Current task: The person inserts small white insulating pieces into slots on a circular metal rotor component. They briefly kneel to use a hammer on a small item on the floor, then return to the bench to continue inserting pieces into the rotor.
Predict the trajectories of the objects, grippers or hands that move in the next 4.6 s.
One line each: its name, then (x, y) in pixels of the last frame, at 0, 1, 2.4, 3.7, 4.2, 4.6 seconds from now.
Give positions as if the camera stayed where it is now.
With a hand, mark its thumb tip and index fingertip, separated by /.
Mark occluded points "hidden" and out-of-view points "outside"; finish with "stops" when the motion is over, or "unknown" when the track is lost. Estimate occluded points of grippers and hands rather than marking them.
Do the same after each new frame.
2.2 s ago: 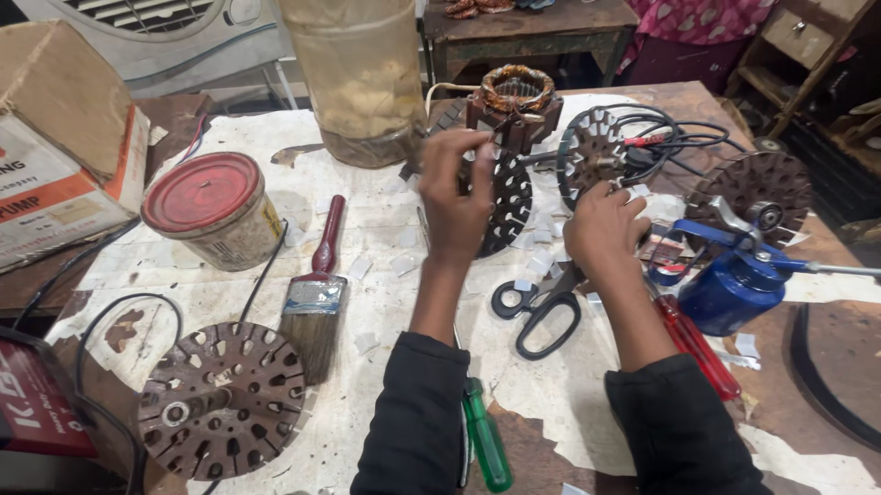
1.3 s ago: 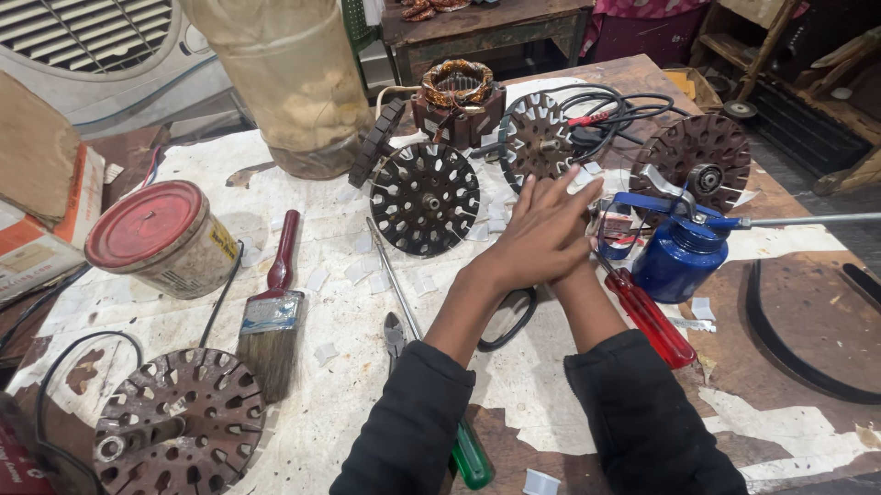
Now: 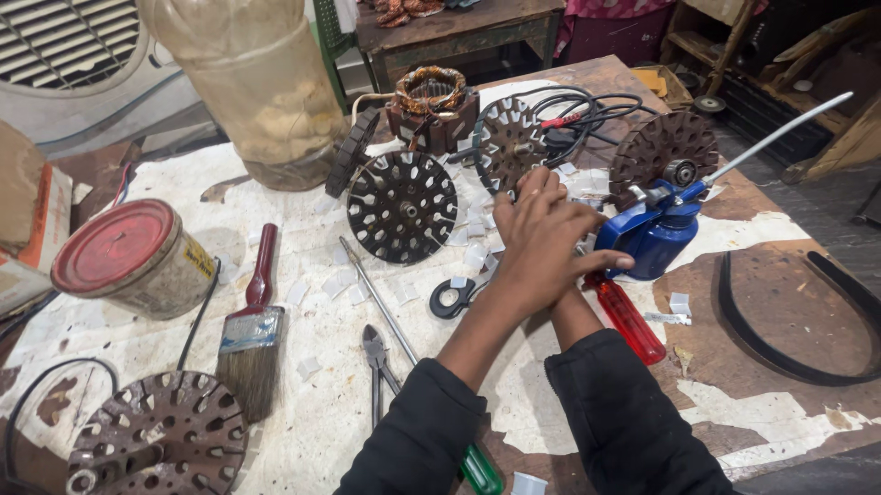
left hand: (626, 266)/(597, 230) (614, 242)/(629, 222) (612, 231)/(612, 234) (423, 170)/(424, 171) (413, 173)/(413, 175) (400, 173)/(405, 173)
right hand: (497, 197)/(525, 189) (525, 150)/(529, 134) (518, 152)/(515, 142) (443, 185)/(440, 194) (441, 198)/(435, 204) (435, 178)/(432, 178)

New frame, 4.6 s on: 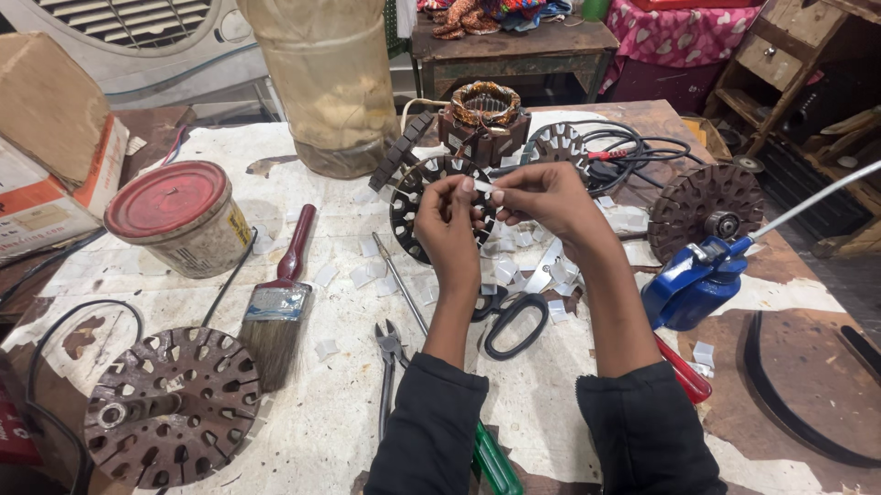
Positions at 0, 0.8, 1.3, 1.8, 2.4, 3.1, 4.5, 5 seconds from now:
small red and white insulating piece: (485, 187) (493, 185) (490, 187) (489, 191) (490, 193) (474, 197) (492, 195) (505, 202)
left hand: (466, 181)/(469, 182) (479, 189)/(490, 174) (479, 186)/(482, 178) (478, 189)/(479, 182) (481, 188)/(481, 182) (476, 193)/(476, 186) (481, 195)/(483, 185) (494, 200)/(498, 193)
right hand: (498, 192)/(493, 191) (512, 185)/(508, 176) (505, 190)/(502, 178) (496, 203)/(491, 191) (499, 192)/(495, 189) (489, 198)/(486, 193) (511, 187)/(504, 179) (518, 192)/(512, 186)

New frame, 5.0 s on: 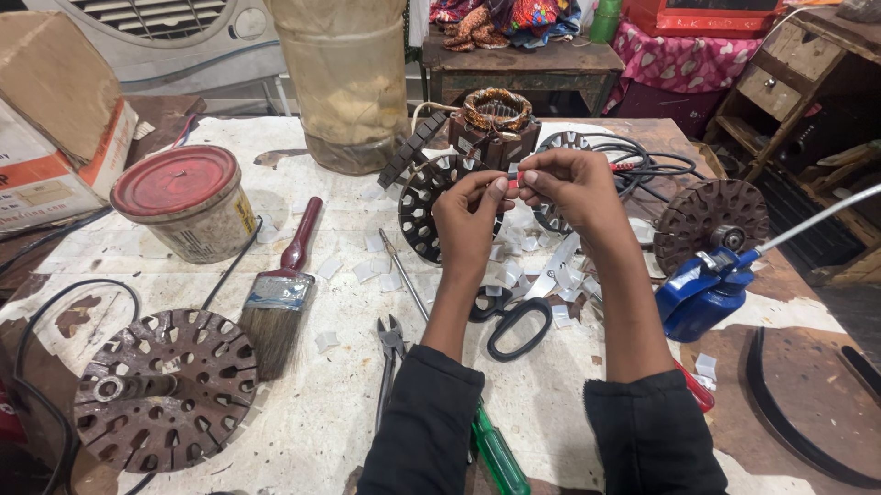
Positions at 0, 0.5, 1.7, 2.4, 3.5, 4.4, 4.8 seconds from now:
small red and white insulating piece: (512, 183) (517, 190) (538, 196) (420, 169) (461, 152) (480, 165) (479, 162)
left hand: (502, 180)/(506, 174) (513, 191)/(517, 186) (532, 202)/(537, 201) (414, 173)/(414, 178) (453, 155)/(452, 161) (474, 165)/(474, 163) (465, 160)/(470, 163)
right hand: (526, 173)/(520, 168) (524, 185)/(520, 178) (641, 218)/(645, 211) (637, 227)/(635, 222) (480, 166)/(484, 141) (490, 164)/(491, 153) (489, 163)/(486, 163)

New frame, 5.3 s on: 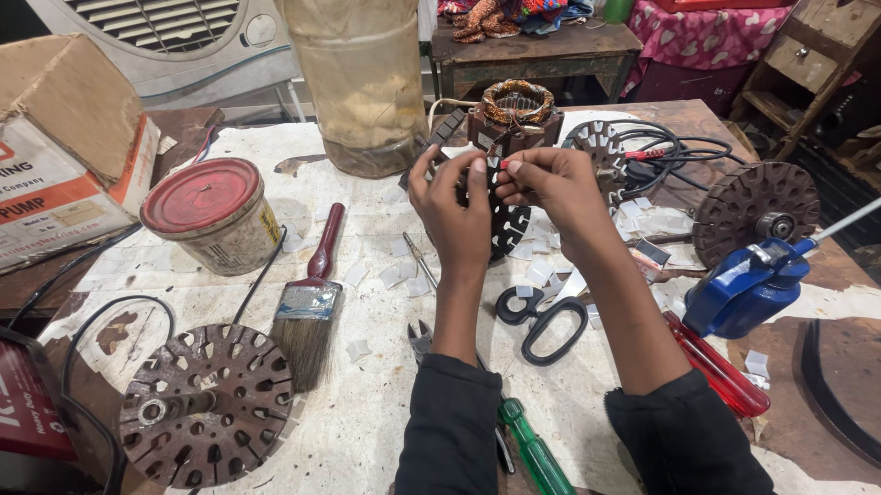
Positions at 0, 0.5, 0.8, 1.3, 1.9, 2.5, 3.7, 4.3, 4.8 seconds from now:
small red and white insulating piece: (504, 165) (499, 171) (492, 171) (490, 160) (509, 144) (510, 162) outside hidden hidden
left hand: (478, 164)/(480, 160) (493, 172)/(490, 171) (466, 165)/(465, 169) (481, 160)/(479, 163) (502, 141)/(511, 142) (498, 161)/(517, 153) outside outside outside
right hand: (514, 163)/(504, 168) (504, 170)/(495, 171) (498, 168)/(493, 169) (495, 154)/(487, 158) (519, 142)/(516, 138) (517, 154)/(524, 153) outside unknown

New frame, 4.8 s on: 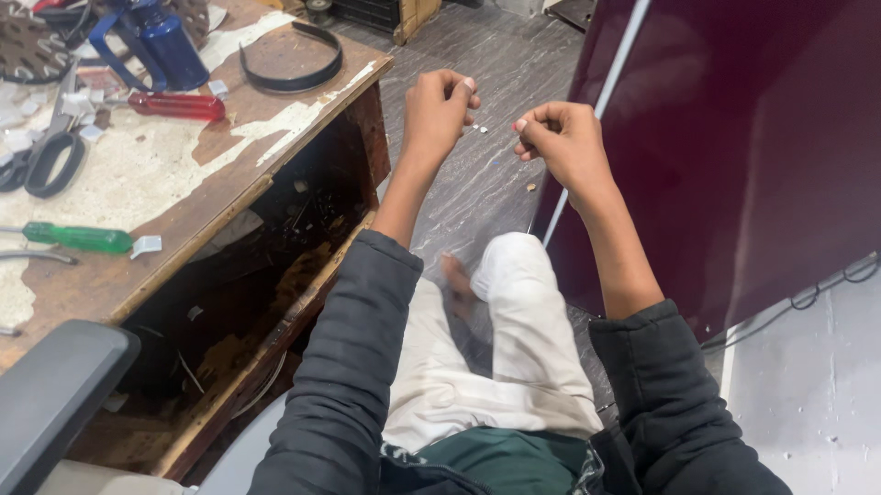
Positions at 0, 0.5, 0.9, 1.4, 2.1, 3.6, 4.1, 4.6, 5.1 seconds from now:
small red and white insulating piece: (518, 125) (492, 146) (508, 133) (442, 123) (411, 87) (352, 122) stops
left hand: (469, 81)/(474, 90) (447, 131)/(454, 138) (468, 152)/(472, 160) (425, 159)/(425, 166) (394, 137)/(389, 147) (349, 128)/(351, 129) (359, 136)/(361, 137) (362, 139)/(362, 142) (358, 133)/(359, 140)
right hand: (519, 121)/(518, 130) (496, 164)/(496, 170) (509, 156)/(508, 161) (442, 140)/(442, 145) (419, 111)/(416, 113) (358, 134)/(358, 138) (363, 134)/(363, 138) (365, 133)/(360, 132) (364, 132)/(362, 131)

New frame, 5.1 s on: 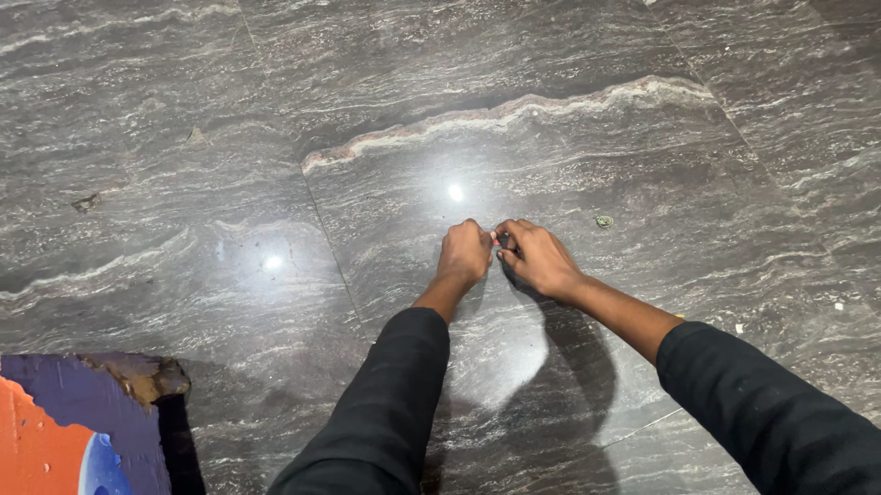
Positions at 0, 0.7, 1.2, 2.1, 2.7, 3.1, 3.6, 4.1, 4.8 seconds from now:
claw hammer with metal handle: hidden (872, 383) (872, 383) (824, 346) (734, 271) (592, 251) (563, 276) (547, 275) (549, 267)
left hand: (493, 233)/(486, 250) (508, 254)/(500, 232) (621, 266)/(585, 272) (686, 281)/(664, 278) (497, 225)/(490, 201) (501, 279)/(464, 209) (514, 290)/(459, 203) (508, 290)/(444, 202) (505, 291)/(433, 199)
right hand: (505, 253)/(504, 237) (535, 253)/(544, 230) (642, 275)/(670, 256) (810, 319)/outside (683, 227)/(682, 229) (558, 234)/(565, 219) (544, 262)/(559, 259) (537, 260)/(551, 261) (545, 244)/(550, 245)

